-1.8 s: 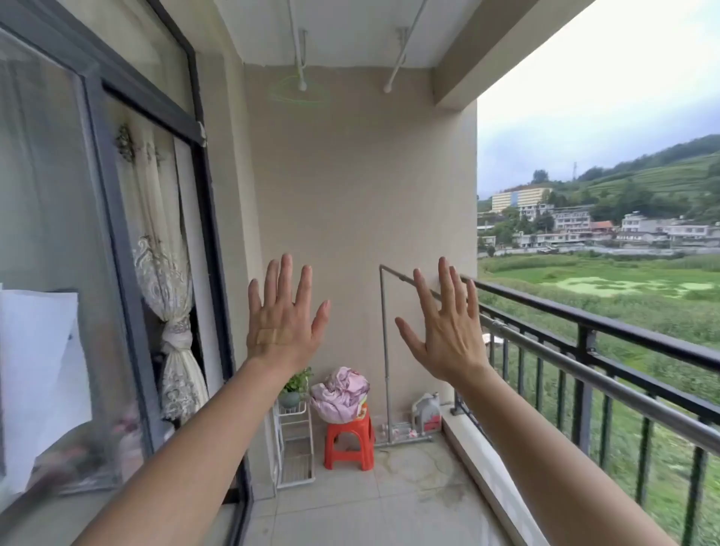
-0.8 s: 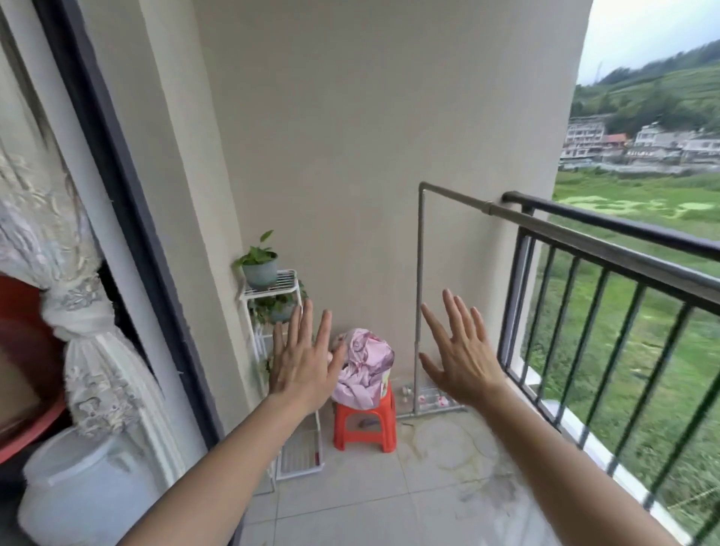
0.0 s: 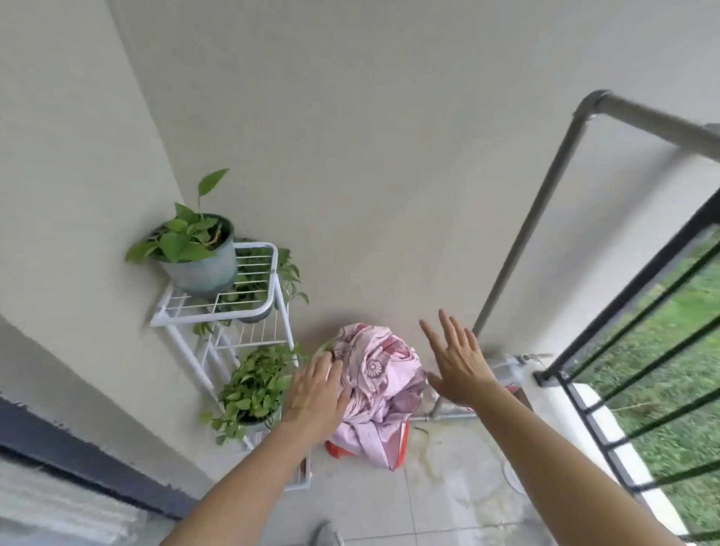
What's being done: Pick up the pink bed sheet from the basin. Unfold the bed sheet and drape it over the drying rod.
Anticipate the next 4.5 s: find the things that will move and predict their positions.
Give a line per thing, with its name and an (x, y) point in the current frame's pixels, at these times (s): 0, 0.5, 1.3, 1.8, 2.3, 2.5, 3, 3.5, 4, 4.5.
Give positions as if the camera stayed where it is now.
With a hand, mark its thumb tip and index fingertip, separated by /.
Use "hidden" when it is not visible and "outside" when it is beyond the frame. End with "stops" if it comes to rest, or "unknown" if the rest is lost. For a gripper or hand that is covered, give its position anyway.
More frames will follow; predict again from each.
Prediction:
pink patterned bed sheet: (375, 391) (357, 380) (365, 371) (391, 272) (411, 241) (414, 241) (426, 264) (410, 212) (422, 207) (429, 221)
left hand: (349, 387)/(339, 361) (360, 396)/(354, 387) (348, 335)/(353, 327) (379, 208)/(375, 189) (391, 109)/(395, 101) (424, 81)/(433, 71) (431, 224)/(428, 210) (433, 48)/(423, 42) (396, 98)/(378, 95) (425, 179)/(425, 159)
right hand: (425, 370)/(425, 319) (390, 370)/(376, 335) (363, 345)/(382, 307) (434, 194)/(447, 193) (455, 197)/(459, 163) (433, 227)/(424, 214) (463, 168)/(479, 165) (432, 195)/(421, 180) (503, 94)/(511, 82) (477, 93)/(479, 90)

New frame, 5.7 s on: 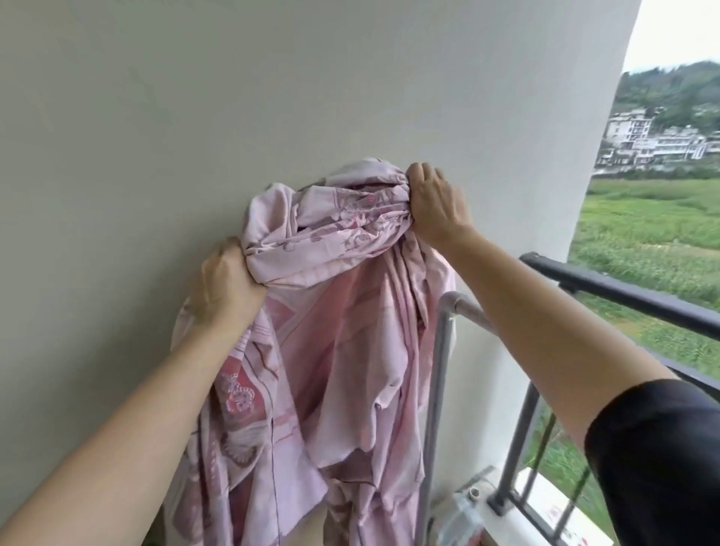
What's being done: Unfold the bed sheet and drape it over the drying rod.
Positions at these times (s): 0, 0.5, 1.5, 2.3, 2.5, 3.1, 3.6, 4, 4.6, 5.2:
pink patterned bed sheet: (321, 349) (470, 398) hidden hidden hidden hidden hidden hidden hidden hidden
left hand: (254, 263)/(241, 259) (441, 298)/(422, 283) unknown
right hand: (417, 195)/(413, 184) (650, 231)/(648, 222) unknown

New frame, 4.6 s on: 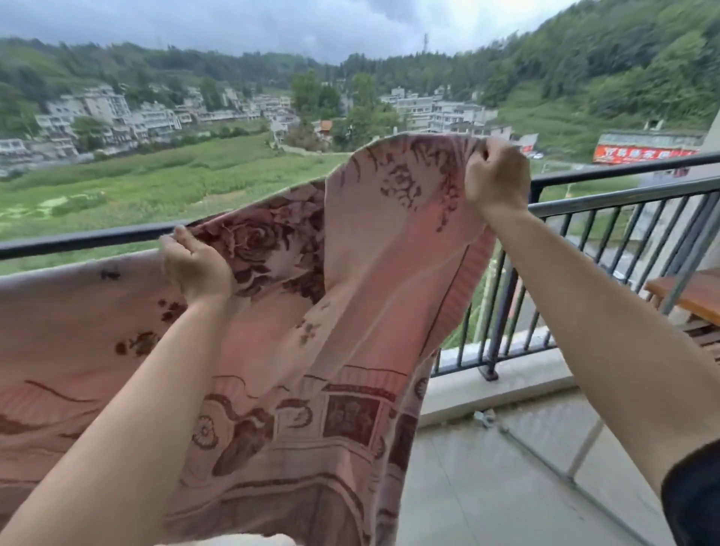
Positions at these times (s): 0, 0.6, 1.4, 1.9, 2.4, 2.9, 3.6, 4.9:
pink patterned bed sheet: (270, 366) (347, 388) (418, 335) (377, 350) (391, 310) (442, 311) (466, 290) (654, 256)
left hand: (174, 230)/(188, 240) (427, 235)/(414, 210) (411, 140)/(417, 134) (458, 220)/(413, 222) (426, 137)/(437, 145) (453, 215)/(443, 219) (537, 213)/(492, 228) outside
right hand: (484, 151)/(473, 166) (525, 282)/(515, 292) (494, 246)/(451, 273) (428, 337)/(422, 345) (508, 250)/(493, 249) (554, 303)/(549, 305) (535, 256)/(511, 278) outside

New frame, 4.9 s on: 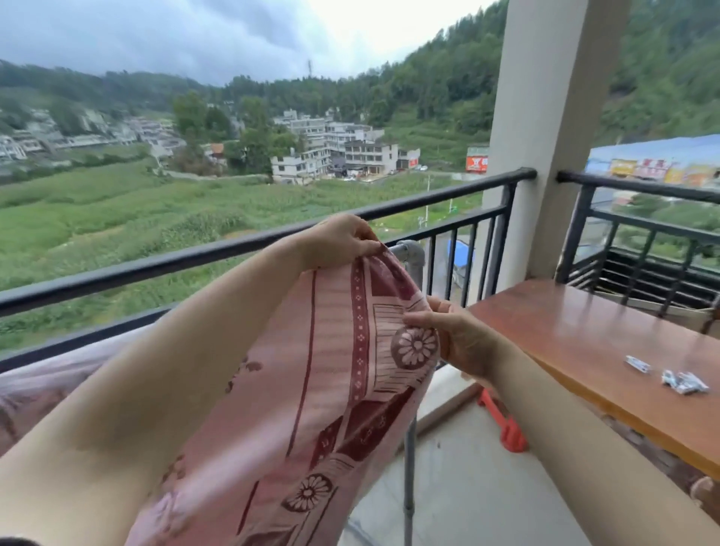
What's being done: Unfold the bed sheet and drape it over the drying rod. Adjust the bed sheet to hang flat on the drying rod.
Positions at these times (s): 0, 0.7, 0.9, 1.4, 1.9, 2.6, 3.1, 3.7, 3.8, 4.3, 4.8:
pink patterned bed sheet: (276, 405) (355, 361) (379, 361) (335, 404) (317, 396) (404, 308) (402, 300) (416, 301) (422, 293) (420, 295) (428, 286)
left hand: (381, 243)/(380, 253) (409, 219)/(396, 219) (436, 262)/(411, 271) (370, 359)/(364, 361) (356, 346)/(330, 349) (438, 341)/(426, 328) (409, 296)/(413, 298) (419, 257)/(404, 244) (420, 257)/(413, 242) (441, 344)/(424, 331) (430, 270)/(418, 274)
right hand: (402, 323)/(386, 315) (423, 288)/(414, 292) (407, 287)/(391, 279) (391, 284)/(386, 291) (362, 316)/(340, 309) (359, 254)/(341, 252) (376, 276)/(374, 271) (362, 250)/(348, 244) (361, 221)/(349, 217) (395, 235)/(381, 233) (425, 273)/(399, 274)

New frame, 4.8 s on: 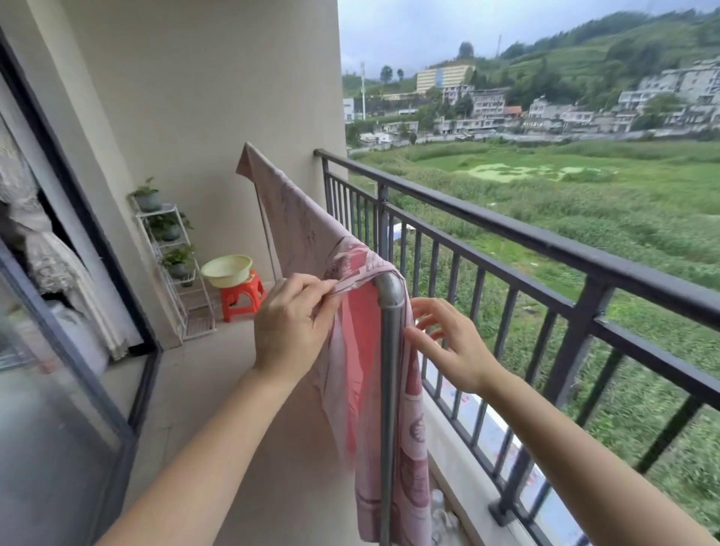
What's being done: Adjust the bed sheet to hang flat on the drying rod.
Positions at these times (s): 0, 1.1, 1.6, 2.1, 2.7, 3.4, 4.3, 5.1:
pink patterned bed sheet: (351, 315) (353, 333) (352, 329) (337, 265) (318, 277) (324, 266) (347, 327) (358, 350)
left hand: (335, 289)/(330, 282) (252, 302)/(255, 287) (297, 309)/(295, 303) (241, 147)/(232, 178) (296, 232)/(286, 244) (273, 203)/(277, 207) (280, 423)/(273, 408) (287, 403)/(284, 383)
right hand: (402, 332)/(401, 310) (470, 326)/(471, 315) (401, 331)/(404, 307) (440, 157)/(444, 172) (358, 246)/(361, 219) (415, 188)/(414, 188) (448, 330)/(448, 328) (514, 412)/(509, 411)

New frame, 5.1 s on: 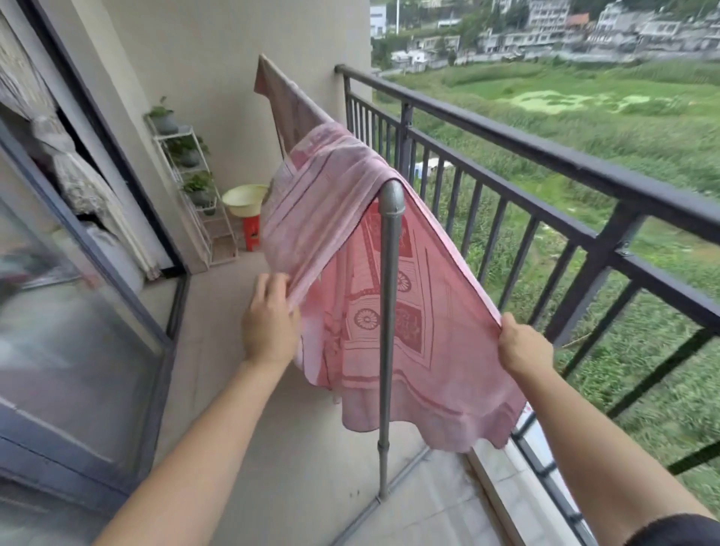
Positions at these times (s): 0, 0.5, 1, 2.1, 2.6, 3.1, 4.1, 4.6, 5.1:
pink patterned bed sheet: (360, 265) (340, 255) (344, 268) (362, 268) (369, 280) (375, 277) (353, 245) (353, 225) (336, 226)
left hand: (289, 307)/(286, 288) (227, 368)/(220, 363) (226, 416)/(231, 404) (357, 344)/(347, 325) (336, 426)/(336, 384) (327, 261)/(330, 241) (267, 212)/(263, 213) (307, 105)/(308, 115) (302, 231)/(299, 221)
right hand: (512, 334)/(507, 333) (434, 293)/(436, 304) (482, 291)/(471, 278) (471, 304)/(466, 309) (462, 284)/(457, 265) (455, 242)/(428, 224) (392, 173)/(389, 186) (411, 114)/(410, 138) (398, 241)/(396, 212)

